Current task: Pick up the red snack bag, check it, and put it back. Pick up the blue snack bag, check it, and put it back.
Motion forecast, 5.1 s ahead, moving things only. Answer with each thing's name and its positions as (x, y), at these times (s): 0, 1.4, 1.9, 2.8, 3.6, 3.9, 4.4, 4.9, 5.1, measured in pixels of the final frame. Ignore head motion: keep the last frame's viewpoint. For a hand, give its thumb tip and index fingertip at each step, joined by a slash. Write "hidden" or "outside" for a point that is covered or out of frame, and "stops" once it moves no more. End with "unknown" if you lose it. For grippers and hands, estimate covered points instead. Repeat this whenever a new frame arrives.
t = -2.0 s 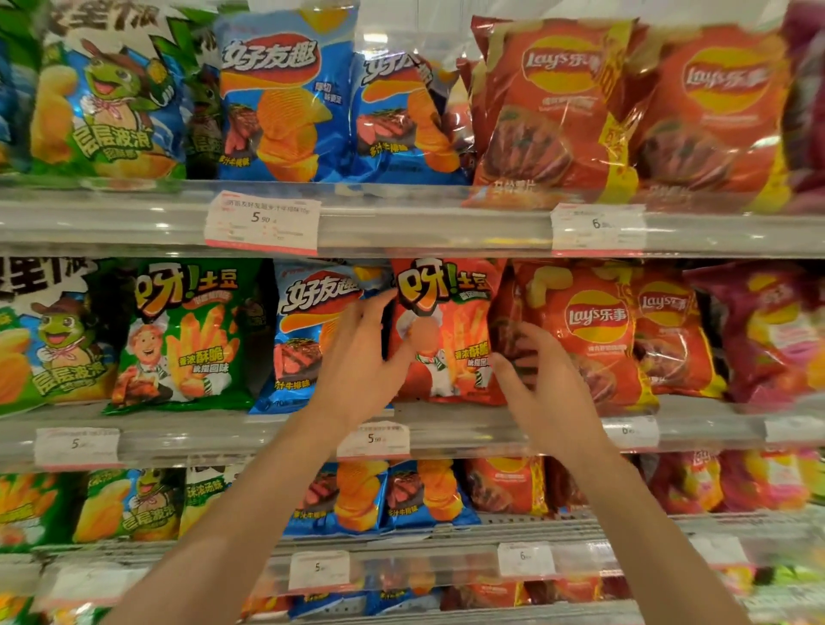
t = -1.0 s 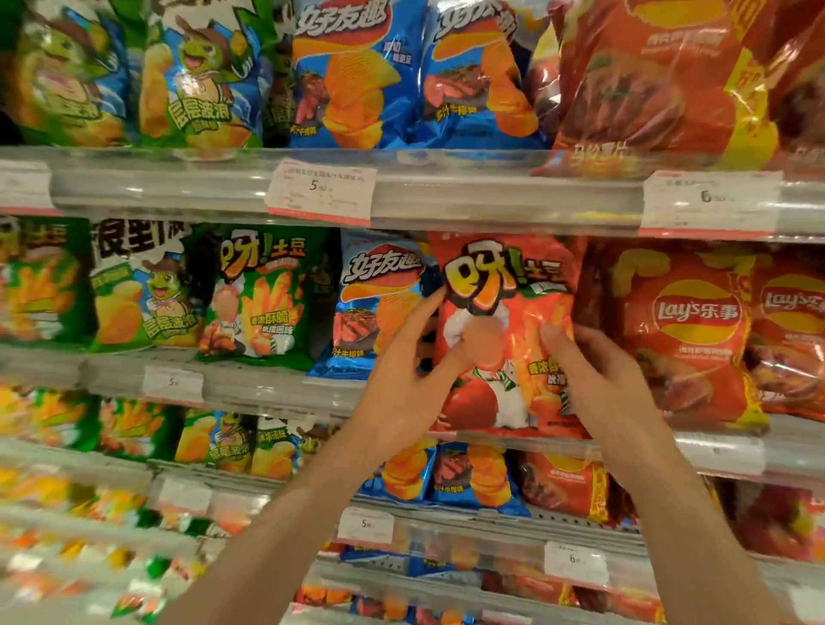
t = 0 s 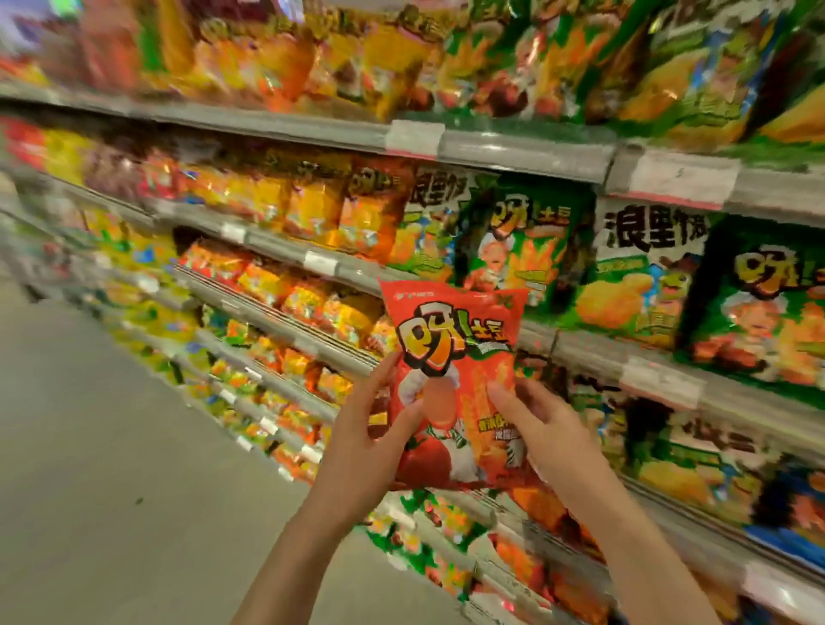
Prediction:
red tomato potato-stick bag: (454, 384) (162, 211) (214, 184) (210, 180) (205, 176) (205, 176) (193, 168) stops
blue steak chip bag: hidden (134, 138) (184, 164) (154, 150) (86, 149) (90, 150) (97, 155) (92, 155) (101, 169)
left hand: (423, 399)/(402, 344) (127, 207)/(127, 188) (188, 175)/(181, 181) (158, 148)/(156, 145) (96, 157)/(93, 150) (98, 157)/(97, 151) (103, 159)/(105, 156) (103, 164)/(103, 161) (110, 179)/(112, 176)
right hand: (494, 385)/(494, 383) (152, 197)/(180, 212) (198, 163)/(217, 178) (189, 160)/(203, 172) (185, 157)/(208, 160) (187, 161)/(208, 160) (159, 179)/(184, 157) (123, 166)/(153, 156) (115, 178)/(151, 172)

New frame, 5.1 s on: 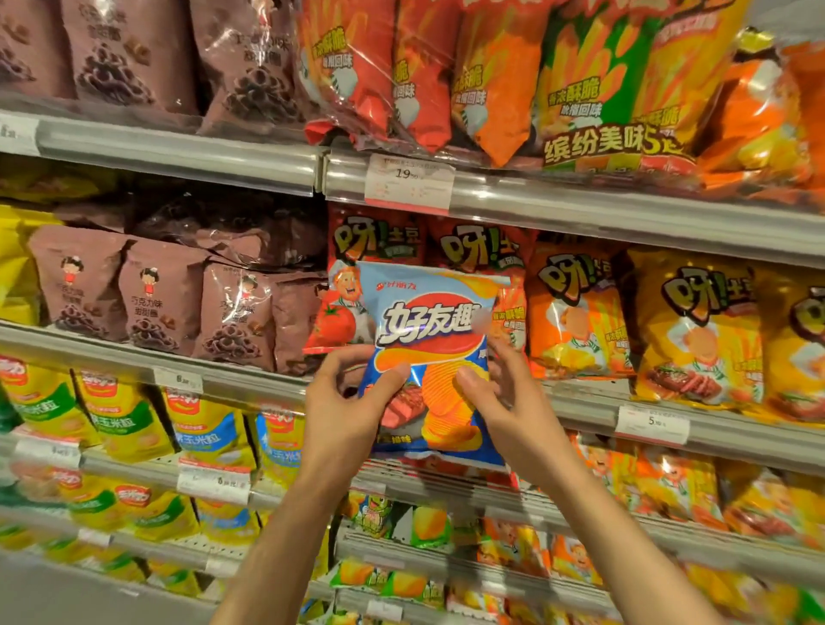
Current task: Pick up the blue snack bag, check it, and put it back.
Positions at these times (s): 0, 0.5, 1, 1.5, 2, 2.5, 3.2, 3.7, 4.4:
blue steak chip bag: (432, 363) (661, 494) outside outside outside outside outside outside outside
left hand: (403, 370)/(380, 355) (621, 492)/(586, 462) outside outside outside outside outside outside outside
right hand: (458, 376)/(474, 331) (673, 506)/(678, 468) outside outside outside outside outside outside outside

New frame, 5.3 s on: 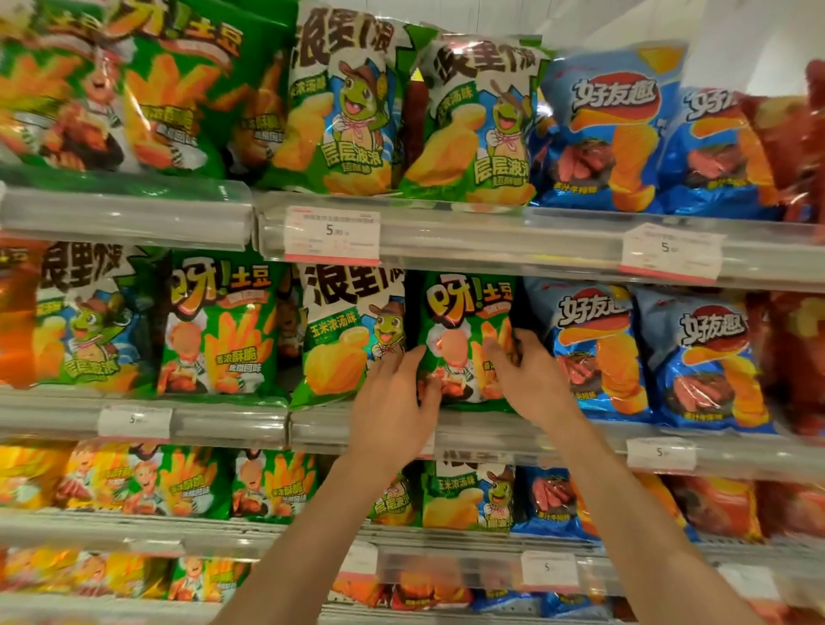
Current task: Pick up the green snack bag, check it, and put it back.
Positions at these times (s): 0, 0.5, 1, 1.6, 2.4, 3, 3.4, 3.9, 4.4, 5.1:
green chef potato-stick bag: (469, 340) (483, 337) (483, 391) (142, 519) outside outside outside outside outside (92, 312)
green and white turtle corn chip bag: (90, 316) (90, 316) (90, 316) (90, 316) (90, 316) (110, 315) (71, 313) (36, 317) (40, 356) (49, 369)
left hand: (437, 374)/(421, 339) (446, 351)/(430, 327) (467, 409)/(424, 365) (10, 597)/(20, 498) outside outside outside outside outside (50, 309)/(43, 287)
right hand: (489, 339)/(499, 341) (516, 322)/(520, 325) (524, 400)/(521, 390) (192, 527)/(232, 489) outside (52, 310)/(155, 295) (38, 288)/(111, 280) (3, 278)/(112, 271) (77, 330)/(112, 323) (124, 351)/(128, 343)

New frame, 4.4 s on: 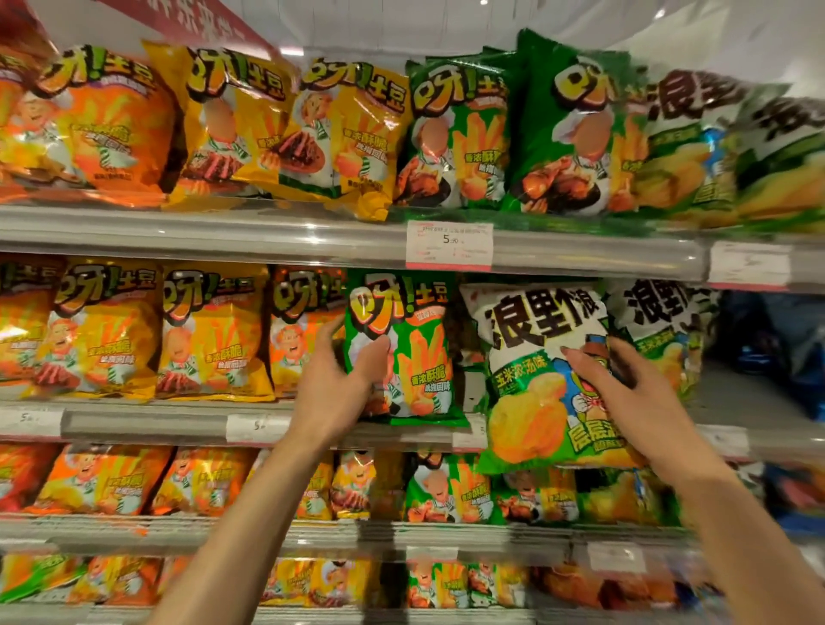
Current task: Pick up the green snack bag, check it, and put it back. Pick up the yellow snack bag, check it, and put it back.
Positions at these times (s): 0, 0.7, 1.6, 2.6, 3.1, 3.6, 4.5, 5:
green chef potato-stick bag: (404, 348) (436, 334) stops
green and white turtle corn chip bag: (548, 376) (569, 387) (575, 447) outside (814, 357) (807, 356) (803, 370) hidden
left hand: (385, 338)/(352, 313) (424, 333)/(388, 312) (542, 443)/(501, 389) (701, 386)/(663, 329) (695, 389)/(664, 327) (700, 385)/(668, 330) (517, 574)/(483, 512) (219, 579)/(205, 520)
right hand: (567, 352)/(567, 345) (590, 370)/(601, 363) (583, 432)/(582, 421) outside/(809, 331) (809, 338)/(819, 315) (748, 366)/(754, 330) (673, 574)/(671, 529) (430, 551)/(452, 514)

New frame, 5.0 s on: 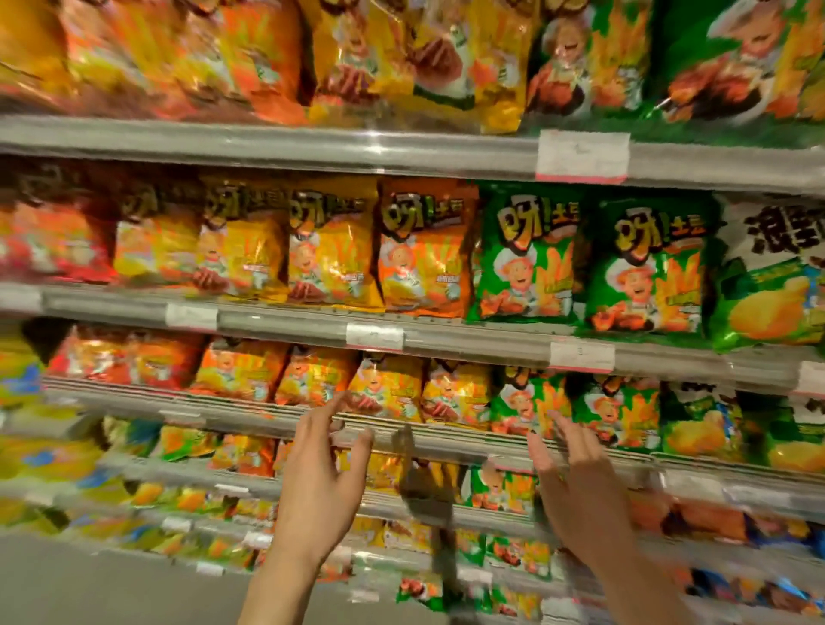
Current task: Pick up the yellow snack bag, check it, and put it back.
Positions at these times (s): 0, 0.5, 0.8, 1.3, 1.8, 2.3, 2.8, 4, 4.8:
orange chef potato-stick bag: (425, 247) (425, 247) (425, 247) (422, 255) (437, 255) (447, 255) (439, 257) (271, 318) (36, 280)
left hand: (369, 431)/(352, 389) (346, 331)/(335, 300) (380, 273)/(375, 240) (387, 249)/(383, 221) (393, 243)/(385, 212) (410, 237)/(391, 209) (401, 247)/(385, 210) (196, 342)/(193, 289) outside
right hand: (532, 438)/(546, 415) (466, 356)/(485, 346) (454, 303)/(466, 294) (428, 243)/(464, 234) (457, 217)/(476, 209) (488, 201)/(493, 204) (498, 198)/(493, 206) (287, 343)/(310, 328) (60, 292)/(64, 273)

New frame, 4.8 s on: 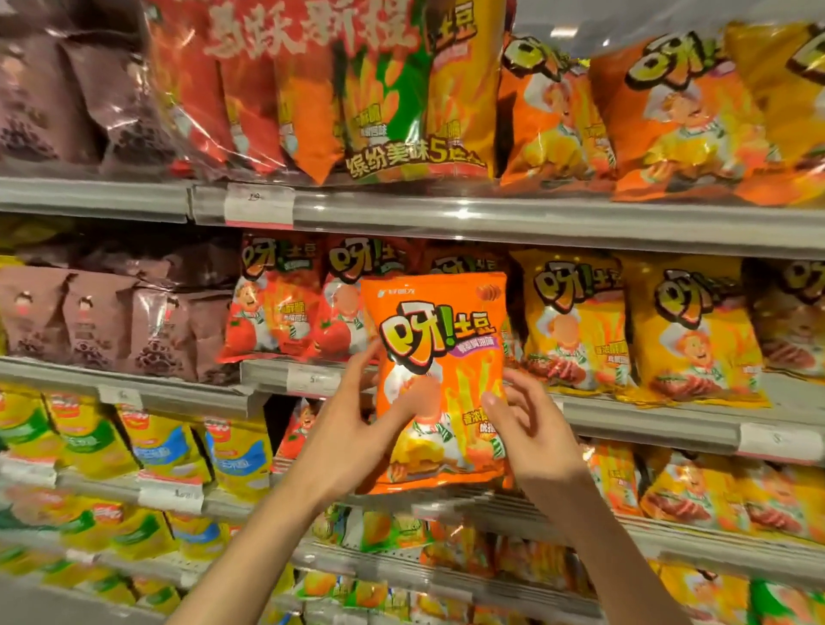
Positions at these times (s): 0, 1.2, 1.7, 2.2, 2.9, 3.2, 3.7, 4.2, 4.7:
orange chef potato-stick bag: (438, 381) (439, 326) (516, 330) (573, 321) (563, 311) stops
yellow chef potato-stick bag: (576, 322) (554, 315) (661, 347) (703, 371) (568, 393) (553, 410) (781, 413) outside outside
left hand: (421, 389)/(389, 331) (426, 323)/(398, 278) (505, 320)/(472, 277) (561, 311)/(524, 283) (544, 400)/(536, 360) (537, 421)/(517, 375) (790, 439)/(736, 392) outside/(810, 338) (764, 375)/(717, 320)
right hand: (486, 399)/(492, 377) (561, 293)/(612, 290) (674, 339)/(727, 324) (722, 374)/(778, 365) (593, 405)/(635, 385) (573, 426)/(610, 405) outside/(804, 396) outside outside

